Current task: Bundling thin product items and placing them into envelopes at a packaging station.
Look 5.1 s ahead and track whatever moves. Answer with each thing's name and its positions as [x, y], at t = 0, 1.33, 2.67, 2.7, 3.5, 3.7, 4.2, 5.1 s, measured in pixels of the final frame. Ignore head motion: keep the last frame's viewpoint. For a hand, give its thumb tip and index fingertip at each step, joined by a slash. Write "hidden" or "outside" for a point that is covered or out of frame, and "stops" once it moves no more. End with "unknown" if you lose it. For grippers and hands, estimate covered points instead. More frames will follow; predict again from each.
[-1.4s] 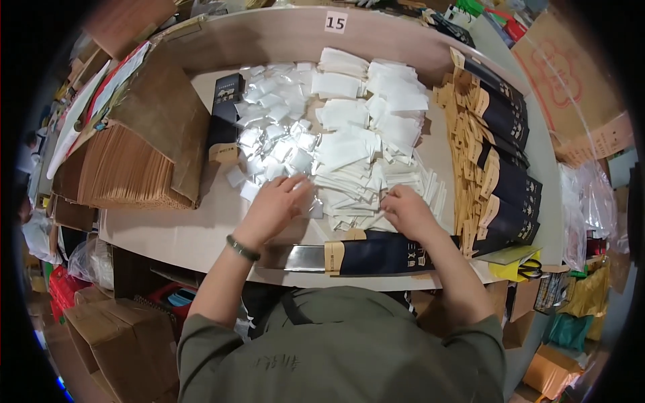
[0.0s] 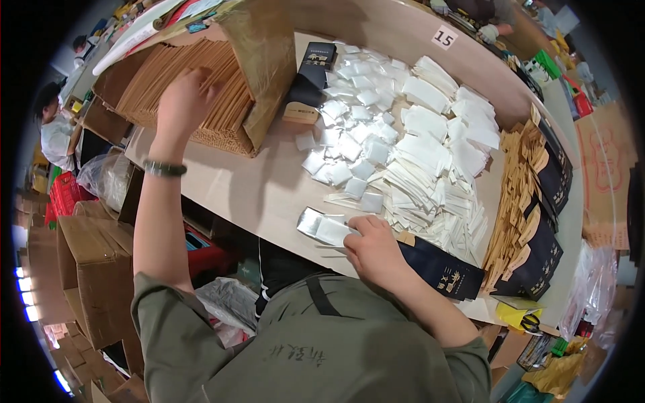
metal loading scoop: [324, 228] [324, 228] [383, 250] [393, 260] [333, 242] stops
navy envelope with tan flap: hidden hidden [442, 267] [442, 267] [448, 269] [428, 266] stops
folded white napkin: hidden hidden hidden hidden hidden hidden [418, 153] [332, 236]
left hand: [218, 97]/[215, 90] [278, 209]/[276, 211] [351, 274]/[352, 252] [362, 287]/[371, 260] [346, 263]/[363, 227] [348, 214]/[354, 182] [338, 202]/[340, 201] [226, 105]/[226, 100]
right hand: [348, 250]/[349, 246] [342, 246]/[348, 226] [478, 244]/[489, 235] [447, 264]/[458, 250] [368, 247]/[371, 248] [446, 239]/[451, 238] [436, 161]/[437, 155] [343, 245]/[350, 242]

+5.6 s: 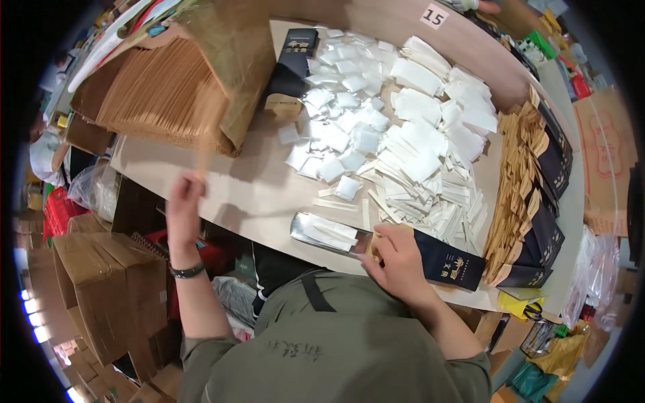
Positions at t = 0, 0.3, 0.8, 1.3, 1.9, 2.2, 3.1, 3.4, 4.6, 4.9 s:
metal loading scoop: [329, 235] [329, 235] [329, 235] [370, 215] [357, 230] [343, 240] [332, 239] stops
navy envelope with tan flap: hidden hidden hidden [441, 261] [442, 261] [427, 256] [429, 260] [429, 260] [428, 261] [434, 270]
pair of wooden chopsticks: [206, 141] [320, 225] hidden hidden hidden hidden hidden hidden hidden hidden
folded white napkin: hidden hidden hidden hidden hidden hidden [410, 160] [321, 227] [345, 220] hidden
left hand: [204, 178]/[208, 178] [280, 220]/[280, 217] [365, 250]/[368, 223] [349, 258]/[342, 238] [321, 251]/[325, 218] [330, 255]/[341, 220] [262, 175]/[256, 158] [207, 96]/[206, 92] [327, 215]/[326, 210] [360, 239]/[356, 213]
right hand: [364, 259]/[374, 246] [368, 265]/[378, 251] [368, 259]/[372, 233] [474, 242]/[485, 232] [385, 241]/[393, 245] [357, 241]/[365, 242] [421, 189]/[423, 186] [333, 244]/[336, 239] [363, 260]/[371, 241] [365, 262]/[367, 241]

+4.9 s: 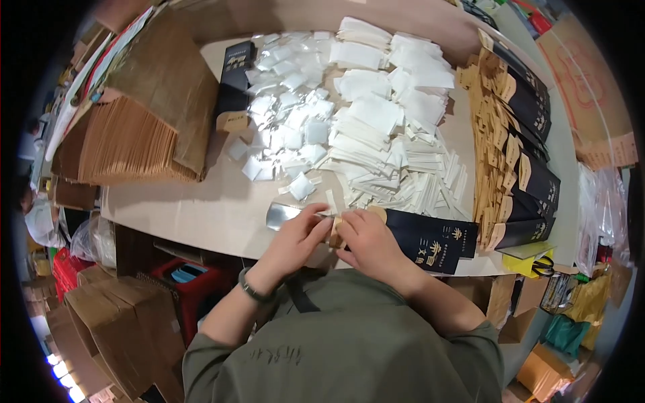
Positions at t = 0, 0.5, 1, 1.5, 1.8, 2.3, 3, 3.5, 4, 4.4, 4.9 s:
metal loading scoop: [292, 218] [339, 194] [348, 206] [318, 224] [303, 226] stops
navy envelope with tan flap: hidden [420, 225] [430, 235] [415, 230] [404, 231] stops
folded white napkin: hidden hidden hidden hidden hidden hidden [361, 105] [302, 229] [307, 227] stops
small clear plastic packet: hidden hidden hidden hidden hidden [285, 142] [310, 227] hidden hidden hidden hidden
left hand: [329, 229]/[321, 205] [323, 248]/[316, 228] [319, 239]/[312, 217] [304, 245]/[309, 211] [285, 173]/[284, 148] [295, 142]/[291, 130] [301, 227]/[299, 208] [163, 141]/[159, 136] [158, 147]/[151, 151] [157, 138]/[157, 134] [143, 138]/[140, 131]
right hand: [342, 251]/[337, 230] [457, 195]/[462, 166] [361, 229]/[373, 230] [338, 228]/[347, 228] [420, 170]/[420, 161] [423, 156]/[425, 154] [366, 129]/[372, 129] [319, 233]/[322, 229] [347, 239]/[349, 232] stops

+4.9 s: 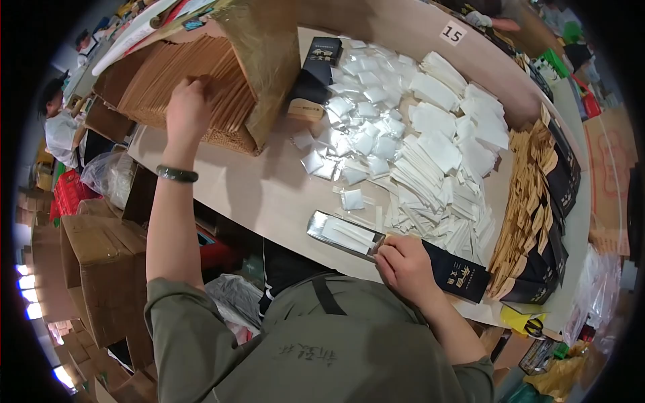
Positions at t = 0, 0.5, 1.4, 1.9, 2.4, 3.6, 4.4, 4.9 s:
metal loading scoop: [344, 236] [344, 236] [344, 236] [389, 233] [376, 230] [360, 239] stops
left hand: [213, 90]/[210, 82] [278, 217]/[282, 220] [370, 257]/[375, 225] [361, 267]/[360, 246] [339, 250]/[341, 222] [334, 200]/[336, 164] [353, 179]/[356, 149] [319, 176]/[314, 165]
right hand: [380, 258]/[384, 253] [383, 270]/[390, 260] [380, 267]/[381, 246] [485, 263]/[495, 246] [391, 253]/[402, 255] [542, 229]/[560, 196] [455, 222]/[463, 221] [466, 223]/[467, 225]

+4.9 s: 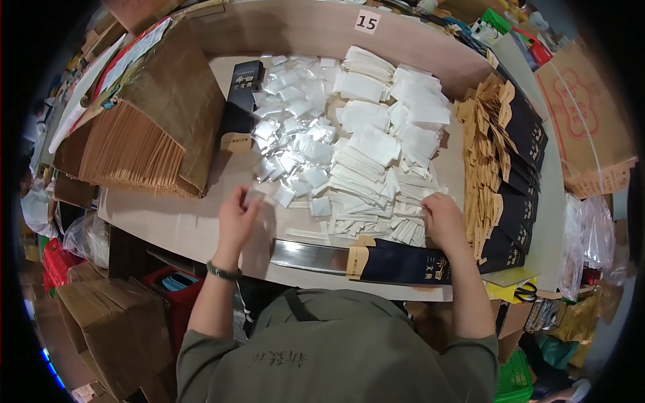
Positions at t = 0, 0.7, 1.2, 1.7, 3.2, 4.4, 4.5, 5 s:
metal loading scoop: [310, 257] [310, 257] [310, 257] [310, 257] [327, 256] [318, 257] [308, 256] [308, 256]
navy envelope with tan flap: [401, 265] [401, 265] [401, 265] [401, 265] [434, 257] hidden hidden hidden
navy envelope with tan flap: hidden hidden hidden hidden hidden [410, 261] [390, 262] [390, 262]
small clear plastic packet: [253, 198] [316, 256] hidden hidden hidden hidden hidden hidden
left hand: [261, 203]/[255, 193] [311, 260]/[311, 241] [151, 152]/[153, 146] [122, 168]/[126, 165] [298, 258]/[299, 235] [305, 266]/[313, 235] [305, 228]/[308, 198] [310, 180]/[306, 166]
right hand: [421, 209]/[424, 210] [397, 149]/[398, 149] [315, 258]/[318, 256] [320, 256]/[322, 247] [375, 258]/[376, 254] [340, 252]/[344, 251] [383, 229]/[385, 220] [396, 176]/[399, 175]

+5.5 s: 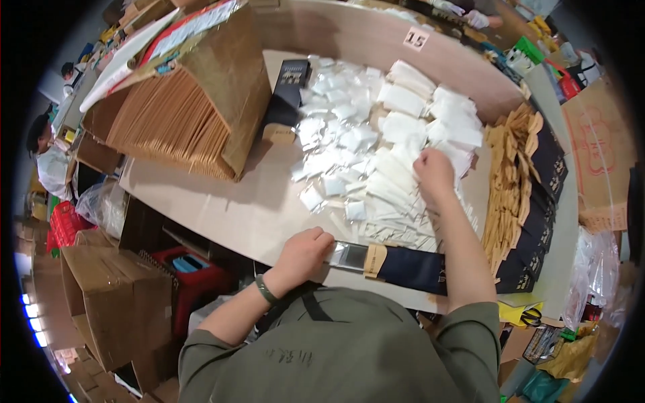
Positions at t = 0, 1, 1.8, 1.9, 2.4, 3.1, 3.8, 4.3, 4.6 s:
metal loading scoop: [343, 255] [343, 255] [343, 255] [337, 237] [381, 251] [326, 263] [315, 248] stops
folded white napkin: [405, 161] [331, 254] hidden hidden hidden hidden hidden hidden hidden
folded white napkin: hidden hidden hidden hidden hidden hidden hidden [401, 166] [321, 247]
small clear plastic packet: hidden hidden hidden hidden hidden hidden [308, 175] [320, 250] hidden
left hand: [325, 248]/[327, 241] [193, 204]/[197, 203] [349, 253]/[351, 238] [338, 257]/[341, 227] [355, 288]/[359, 265] [318, 278]/[333, 245] [310, 184]/[308, 179] [215, 151]/[212, 148] [195, 131]/[196, 125]
right hand: [418, 164]/[420, 163] [361, 272]/[369, 262] [354, 275]/[359, 254] [360, 274]/[361, 252] [428, 269]/[437, 251] [352, 265]/[358, 267] [432, 189]/[435, 190] [413, 169]/[416, 171] [340, 253]/[345, 251]

